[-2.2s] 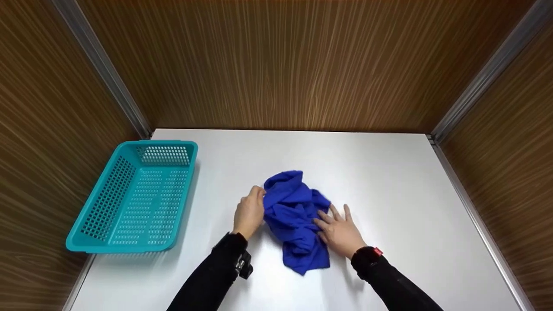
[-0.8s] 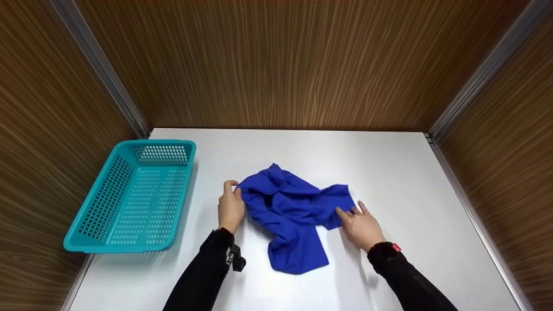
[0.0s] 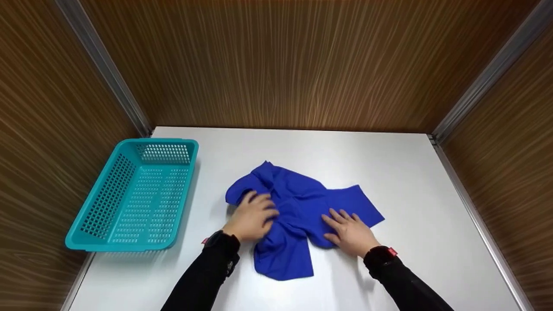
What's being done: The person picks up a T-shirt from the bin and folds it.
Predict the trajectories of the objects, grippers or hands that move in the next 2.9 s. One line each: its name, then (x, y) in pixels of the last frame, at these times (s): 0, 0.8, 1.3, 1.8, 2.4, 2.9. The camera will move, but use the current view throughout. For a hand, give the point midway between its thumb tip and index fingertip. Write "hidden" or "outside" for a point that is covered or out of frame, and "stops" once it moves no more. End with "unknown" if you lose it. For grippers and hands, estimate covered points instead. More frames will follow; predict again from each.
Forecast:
left hand: (277, 210) (263, 208) (258, 210) (267, 211) (263, 219) (259, 228)
right hand: (332, 220) (314, 234) (334, 227) (332, 258) (338, 235) (347, 247)

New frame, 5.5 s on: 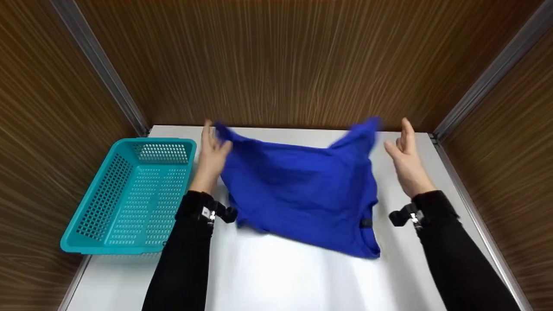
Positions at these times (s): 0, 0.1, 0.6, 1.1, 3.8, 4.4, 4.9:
blue T-shirt: (302, 190) (301, 194) (298, 202) (297, 195) (314, 220) stops
left hand: (228, 132) (233, 136) (247, 224) (247, 211) (258, 218) (260, 214) (263, 214)
right hand: (394, 135) (381, 140) (354, 235) (370, 216) unknown

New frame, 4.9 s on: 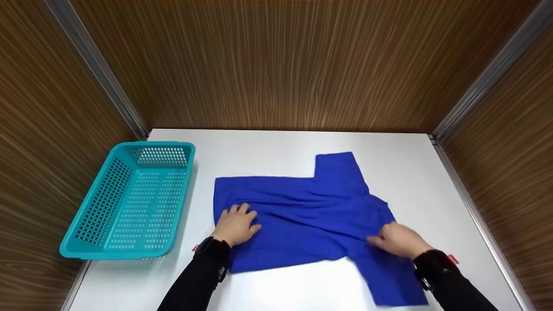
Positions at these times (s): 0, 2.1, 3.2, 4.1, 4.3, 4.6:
blue T-shirt: (313, 219) (304, 199) (305, 192) (307, 213) (307, 220) (308, 224)
left hand: (263, 217) (250, 199) (262, 233) (237, 245) (244, 247) (234, 197)

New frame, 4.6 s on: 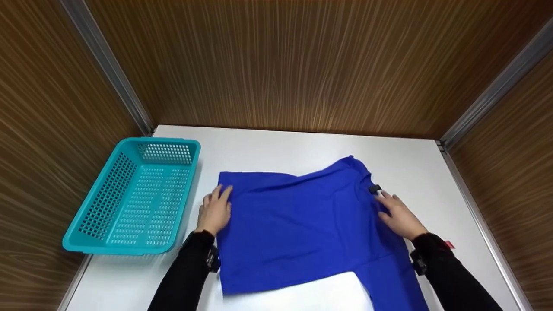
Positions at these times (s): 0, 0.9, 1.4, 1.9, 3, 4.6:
blue T-shirt: (311, 227) (312, 232) (313, 237) (313, 248) (312, 212) (312, 200)
left hand: (237, 197) (244, 189) (245, 209) (260, 237) (231, 149) (243, 229)
right hand: (379, 206) (364, 192) (382, 215) (363, 212) unknown

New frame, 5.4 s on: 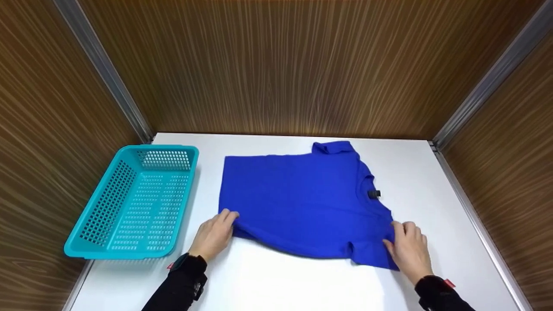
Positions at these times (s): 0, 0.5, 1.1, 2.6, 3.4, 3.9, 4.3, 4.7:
blue T-shirt: (308, 204) (308, 203) (307, 199) (309, 214) (309, 213) (309, 239) stops
left hand: (240, 220) (241, 221) (241, 216) (234, 203) (242, 218) (245, 242) (253, 232) (250, 236)
right hand: (390, 233) (382, 250) (382, 232) (388, 190) (375, 213) (373, 237) (359, 219) (353, 206)

